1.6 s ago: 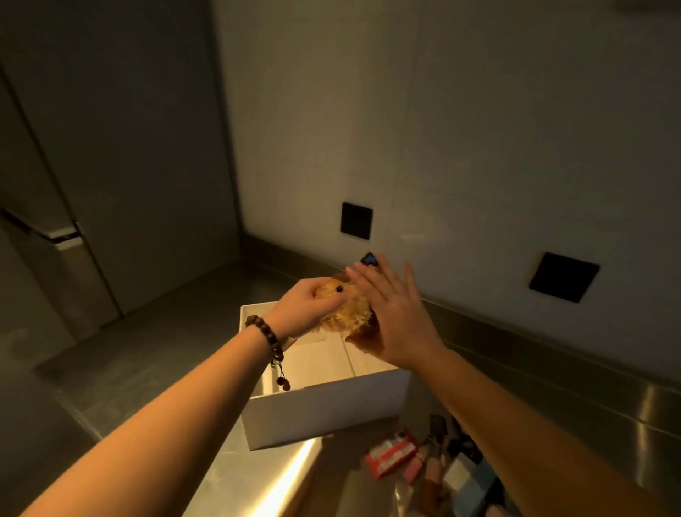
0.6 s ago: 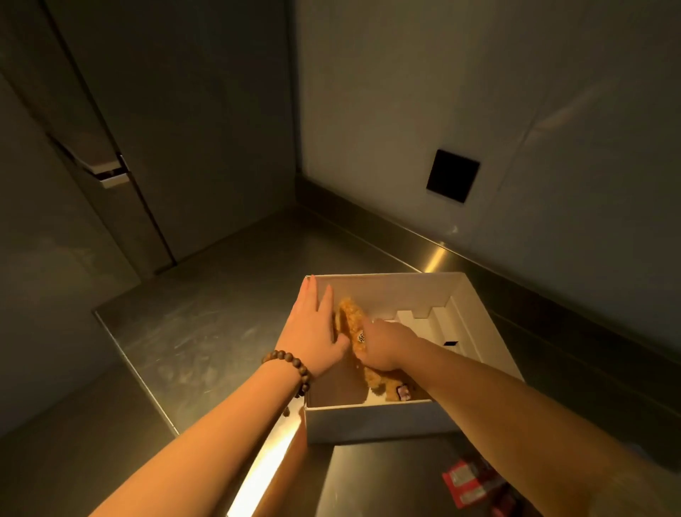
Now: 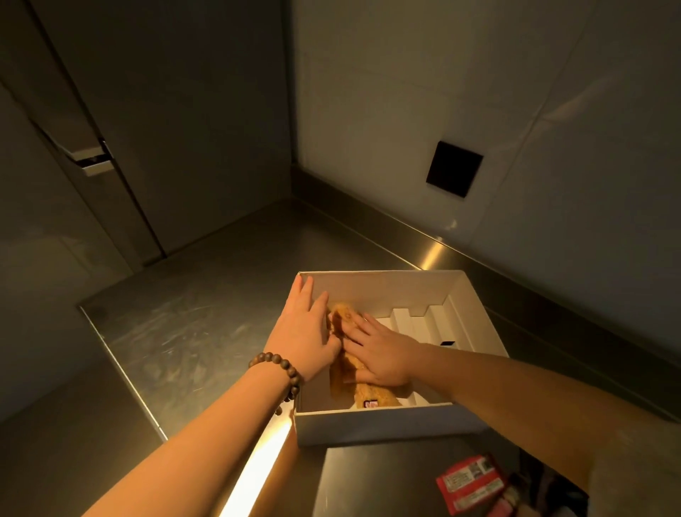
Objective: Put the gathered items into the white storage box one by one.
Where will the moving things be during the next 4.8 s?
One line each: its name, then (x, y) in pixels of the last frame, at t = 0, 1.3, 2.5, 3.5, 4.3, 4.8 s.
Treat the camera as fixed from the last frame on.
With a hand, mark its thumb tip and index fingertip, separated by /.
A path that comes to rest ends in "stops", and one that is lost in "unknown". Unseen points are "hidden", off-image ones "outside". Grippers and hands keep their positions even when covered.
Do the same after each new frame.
red packet: (470, 484) (470, 484) (470, 484) (486, 501) (343, 312) (337, 294)
purple cartoon tissue pack: hidden outside outside outside (418, 327) (382, 345)
left hand: (340, 324)/(325, 281) (581, 469)/(571, 378) outside/(570, 480) (499, 504)/(474, 474) (354, 300)/(344, 287) (343, 290)/(334, 275)
right hand: (345, 374)/(332, 332) (594, 483)/(603, 408) outside outside (407, 342)/(403, 305) (377, 360)/(364, 341)

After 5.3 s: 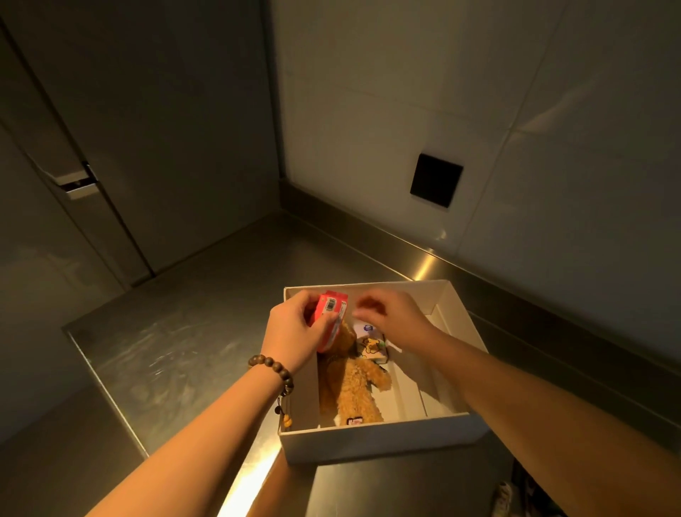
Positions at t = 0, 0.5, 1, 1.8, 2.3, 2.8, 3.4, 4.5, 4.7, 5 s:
red packet: (329, 317) (387, 344) (381, 338) (381, 390) (381, 394) (390, 385) (389, 384) (396, 389) stops
left hand: (336, 308)/(328, 295) (335, 332)/(300, 282) (327, 332)/(301, 284) (326, 331)/(302, 286) (325, 331)/(302, 286) (325, 330)/(302, 286) (324, 332)/(303, 288) outside outside outside
right hand: (355, 311)/(351, 304) (384, 325)/(383, 323) (372, 321)/(372, 315) (379, 364)/(380, 364) (363, 382)/(360, 360) (404, 379)/(385, 373) (411, 386)/(380, 373) outside outside outside

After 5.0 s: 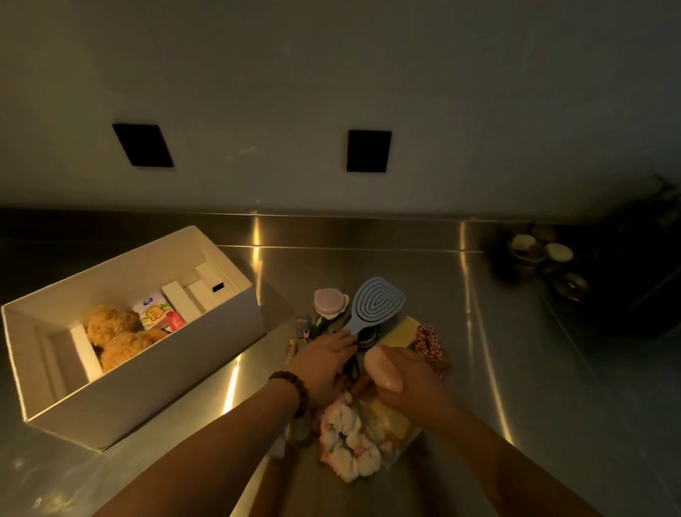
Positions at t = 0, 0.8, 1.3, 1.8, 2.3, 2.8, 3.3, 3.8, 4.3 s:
pink oval case: (383, 369) (360, 319) (195, 270) (138, 305) (145, 310) stops
white charger plug: (331, 347) (320, 311) (94, 301) (81, 316) (83, 318) (82, 312) (154, 308) (161, 330) (169, 350)
left hand: (348, 371)/(359, 336) (329, 331)/(313, 296) (118, 316)/(78, 284) (100, 327)/(65, 302) (102, 327)/(65, 304) (81, 311)/(37, 290) (69, 321)/(0, 297) (70, 325)/outside (68, 327)/(0, 298)
right hand: (377, 385)/(379, 347) (348, 338)/(351, 302) (178, 294)/(186, 242) (121, 319)/(124, 294) (147, 318)/(147, 307) (88, 311)/(85, 290) (154, 311)/(138, 298) (155, 333)/(148, 323) (154, 363)/(167, 349)

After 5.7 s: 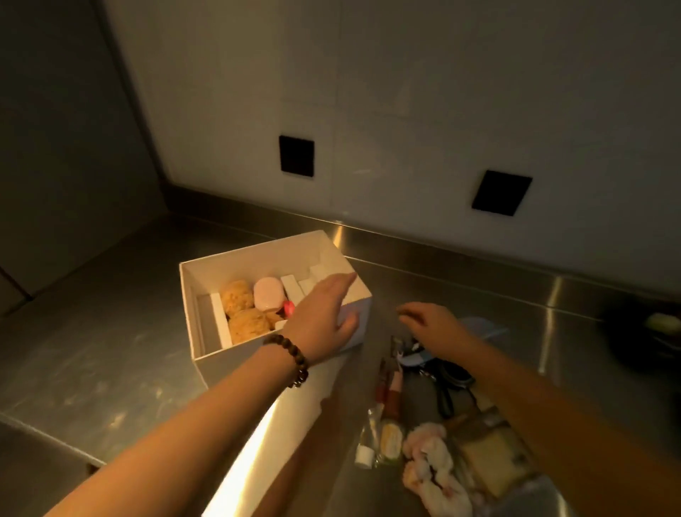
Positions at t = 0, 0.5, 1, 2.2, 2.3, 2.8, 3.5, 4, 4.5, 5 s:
pink lip gloss tube: (382, 382) (383, 374) (381, 370) (290, 265) (293, 265) (302, 279) (307, 272) stops
brown makeup tube: (394, 392) (397, 391) (389, 374) (305, 263) (307, 264) (306, 264) hidden hidden hidden hidden
left hand: (358, 307)/(353, 268) (391, 383)/(387, 363) (388, 360)/(376, 371) (292, 264)/(291, 260) (297, 264)/(295, 262) (304, 273)/(303, 273) (306, 273)/(304, 268) (307, 255)/(297, 242) (392, 340)/(402, 325) (383, 477)/(381, 390)
right hand: (400, 319)/(392, 314) (393, 389)/(392, 374) (388, 379)/(393, 366) (304, 256)/(302, 258) (305, 255)/(303, 259) (312, 252)/(309, 259) (315, 263)/(308, 268) (332, 249)/(327, 242) (405, 366)/(401, 357) (389, 466)/(390, 412)

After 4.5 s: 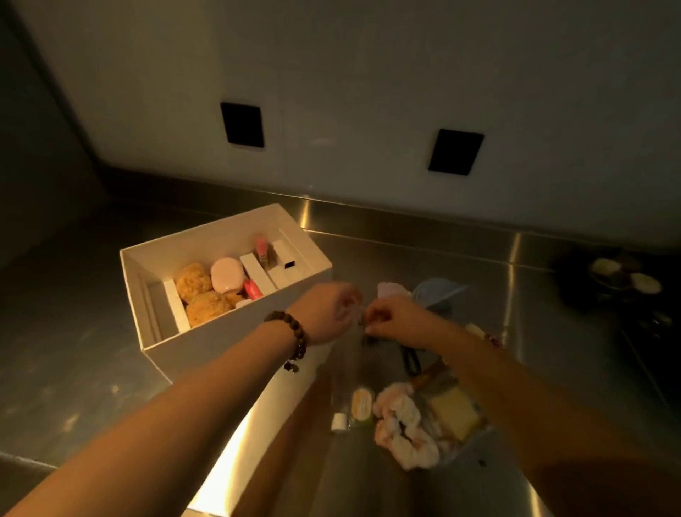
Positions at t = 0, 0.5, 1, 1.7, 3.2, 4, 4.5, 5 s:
clear bottle with white cap: (340, 410) (343, 410) (298, 239) (273, 252) hidden (274, 253) stops
small yellow-labelled container: (362, 404) (363, 405) (338, 263) (309, 223) (247, 259) stops
left hand: (351, 307)/(361, 291) (353, 439)/(347, 358) (322, 227)/(299, 225) (274, 235)/(273, 253) (208, 259)/(212, 257) (238, 249)/(239, 224) (406, 362)/(408, 317) (402, 438)/(416, 385)
right hand: (367, 331)/(363, 323) (358, 428)/(357, 377) (327, 278)/(331, 253) (297, 232)/(302, 214) (252, 252)/(249, 251) (289, 243)/(284, 219) (437, 352)/(437, 330) (463, 457)/(438, 374)

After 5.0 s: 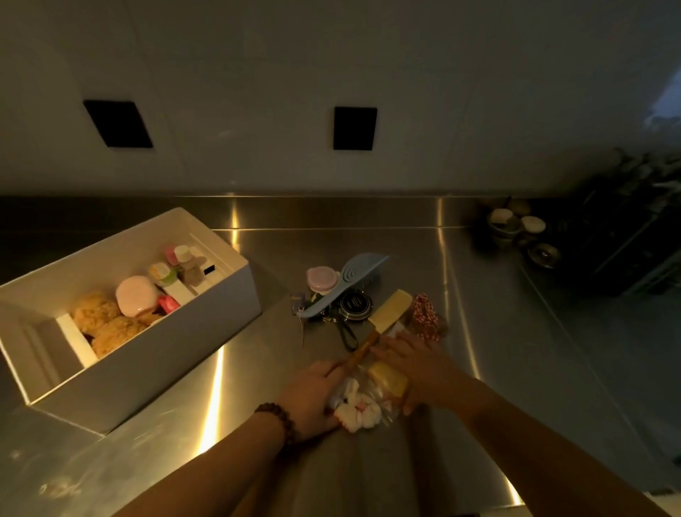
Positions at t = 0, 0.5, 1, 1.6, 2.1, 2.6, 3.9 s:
white and pink scrunchie: (356, 406) (323, 344) (118, 242) outside (37, 290) (45, 321) (45, 321)
yellow item in clear wrapper: (389, 378) (374, 374) (210, 255) (96, 310) (103, 293) stops
left hand: (346, 412)/(352, 359) (321, 354)/(316, 317) (124, 256)/(92, 226) outside (60, 299)/(1, 256) (47, 328)/outside (241, 274)/(221, 236)
right hand: (405, 411)/(372, 343) (375, 403)/(363, 351) (210, 290)/(203, 243) (96, 329)/(64, 295) (25, 289)/(18, 279) (42, 308)/(48, 299) (309, 248)/(302, 244)

